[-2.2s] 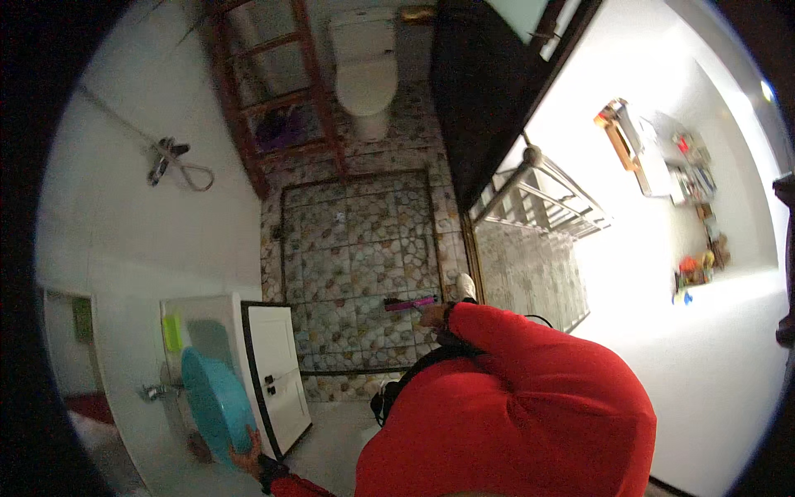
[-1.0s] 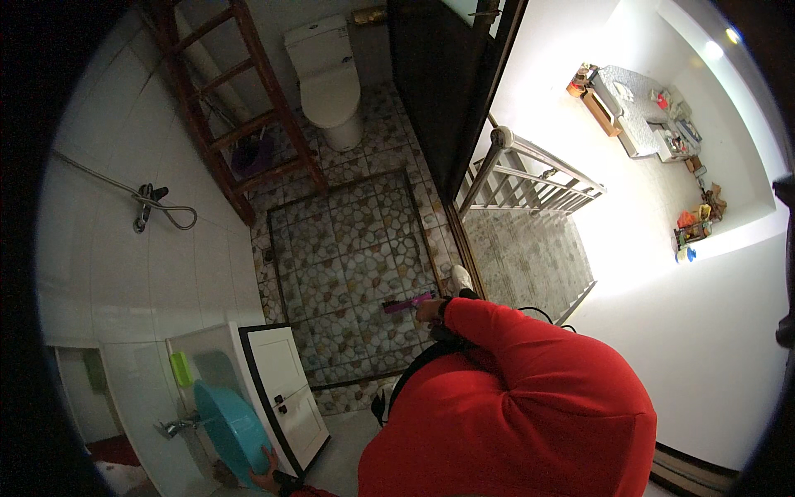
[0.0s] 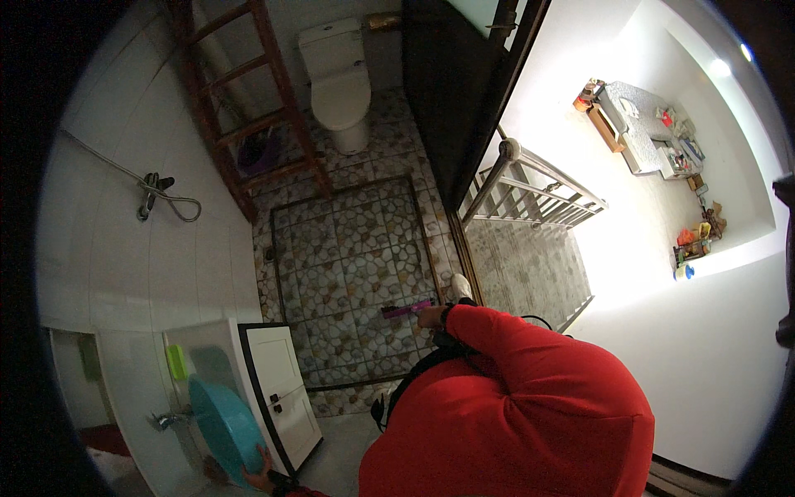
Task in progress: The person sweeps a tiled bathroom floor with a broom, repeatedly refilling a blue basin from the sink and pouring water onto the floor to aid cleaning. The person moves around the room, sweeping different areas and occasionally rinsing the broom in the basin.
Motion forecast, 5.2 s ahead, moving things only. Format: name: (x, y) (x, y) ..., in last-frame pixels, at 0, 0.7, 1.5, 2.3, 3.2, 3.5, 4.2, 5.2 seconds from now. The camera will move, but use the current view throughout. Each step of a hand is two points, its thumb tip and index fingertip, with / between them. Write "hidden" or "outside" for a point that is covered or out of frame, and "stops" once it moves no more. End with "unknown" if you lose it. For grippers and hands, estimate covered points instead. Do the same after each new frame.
blue plastic basin: (227, 431) (222, 432) (231, 436) (321, 387) (373, 318) (371, 291) (356, 310) (362, 349)
pink broom with metal handle: (414, 311) (393, 324) (404, 315) (384, 290) (399, 238) (423, 256) (413, 192) (414, 268)
left hand: (240, 463)/(257, 453) (262, 448)/(252, 451) (270, 462)/(266, 460) (360, 455)/(355, 457) (375, 373)/(365, 364) (372, 341)/(365, 331) (358, 356)/(351, 351) (373, 407)/(367, 399)
right hand: (432, 330)/(428, 325) (426, 327)/(429, 320) (439, 319)/(436, 319) (424, 311)/(428, 310) (456, 268)/(451, 263) (480, 286)/(473, 278) (420, 241)/(415, 233) (451, 300)/(448, 294)

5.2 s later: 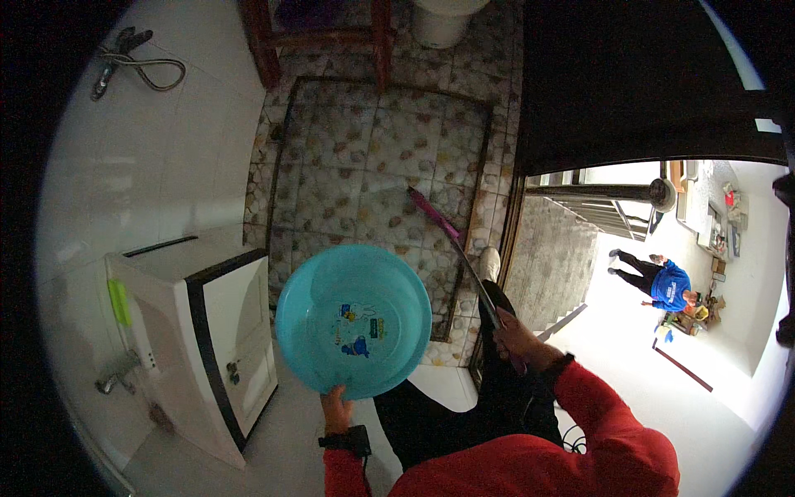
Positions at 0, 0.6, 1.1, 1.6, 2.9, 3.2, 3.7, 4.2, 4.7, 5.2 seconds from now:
blue plastic basin: (354, 321) (395, 328) (391, 309) (356, 327) (297, 393) (293, 394) (300, 400) (216, 424) (177, 448) (175, 403)
pink broom with metal handle: (466, 261) (469, 319) (470, 206) (480, 302) (365, 307) (349, 236) (370, 272) (357, 163) (402, 246) (376, 254)
left hand: (346, 398)/(342, 389) (369, 374)/(350, 358) (370, 370)/(362, 361) (362, 391)/(353, 384) (342, 413)/(342, 405) (340, 424)/(335, 413) (358, 452)/(349, 443) (290, 486)/(281, 469) (223, 487)/(222, 462) (195, 449)/(209, 429)
right hand: (493, 333)/(491, 316) (508, 347)/(500, 340) (508, 273)/(502, 255) (501, 316)/(493, 307) (396, 340)/(393, 336) (350, 262)/(355, 262) (392, 295)/(390, 288) (363, 217)/(361, 212) (438, 303)/(435, 292) (411, 345)/(414, 317)

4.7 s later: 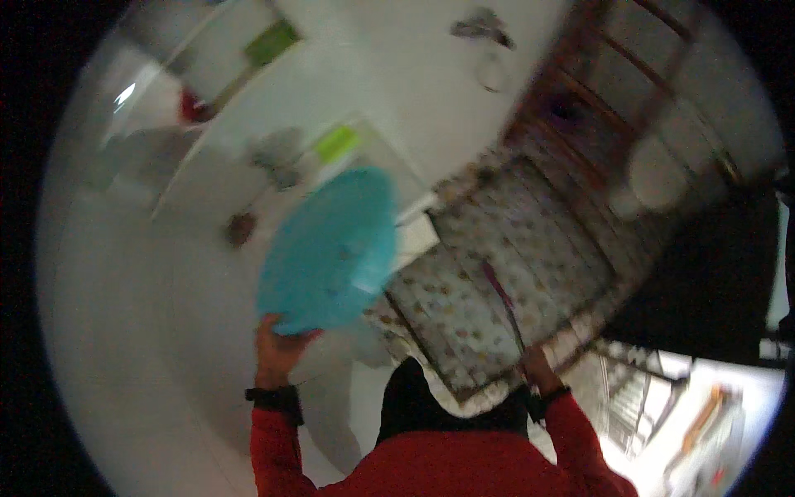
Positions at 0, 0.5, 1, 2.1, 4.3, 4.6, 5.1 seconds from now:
blue plastic basin: (329, 252) (288, 235) (325, 244) (325, 244) (286, 246) (292, 245) (302, 247)
pink broom with metal handle: (511, 312) (495, 302) (483, 297) (498, 298) stops
brown rag: hidden (550, 383) (550, 383) (544, 384) (322, 232) stops
left hand: (279, 317)/(294, 305) (247, 275)/(272, 279) (365, 344)/(368, 351) (450, 365)/(438, 371) (272, 283)/(285, 283) (253, 294)/(264, 291) (256, 289)/(263, 285)
right hand: (524, 355)/(525, 349) (489, 365)/(502, 353) (480, 365)/(487, 358) (534, 391)/(535, 387) (396, 215)/(414, 196) (393, 203)/(419, 179) (403, 204)/(425, 177)

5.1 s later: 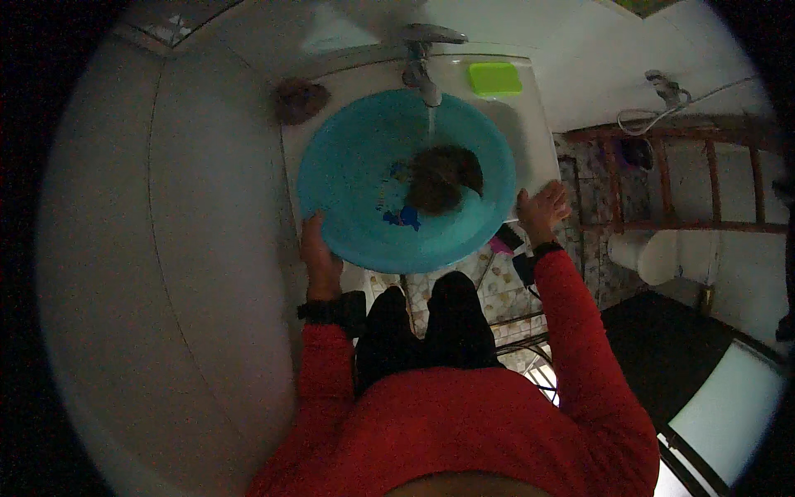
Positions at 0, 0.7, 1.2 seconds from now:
brown rag: (442, 178) (440, 180) (392, 156)
left hand: (321, 218)/(320, 204) (340, 191)/(344, 179) (326, 183)/(333, 182)
right hand: (522, 191)/(555, 182) (471, 162)/(465, 147) (389, 167)/(387, 148)

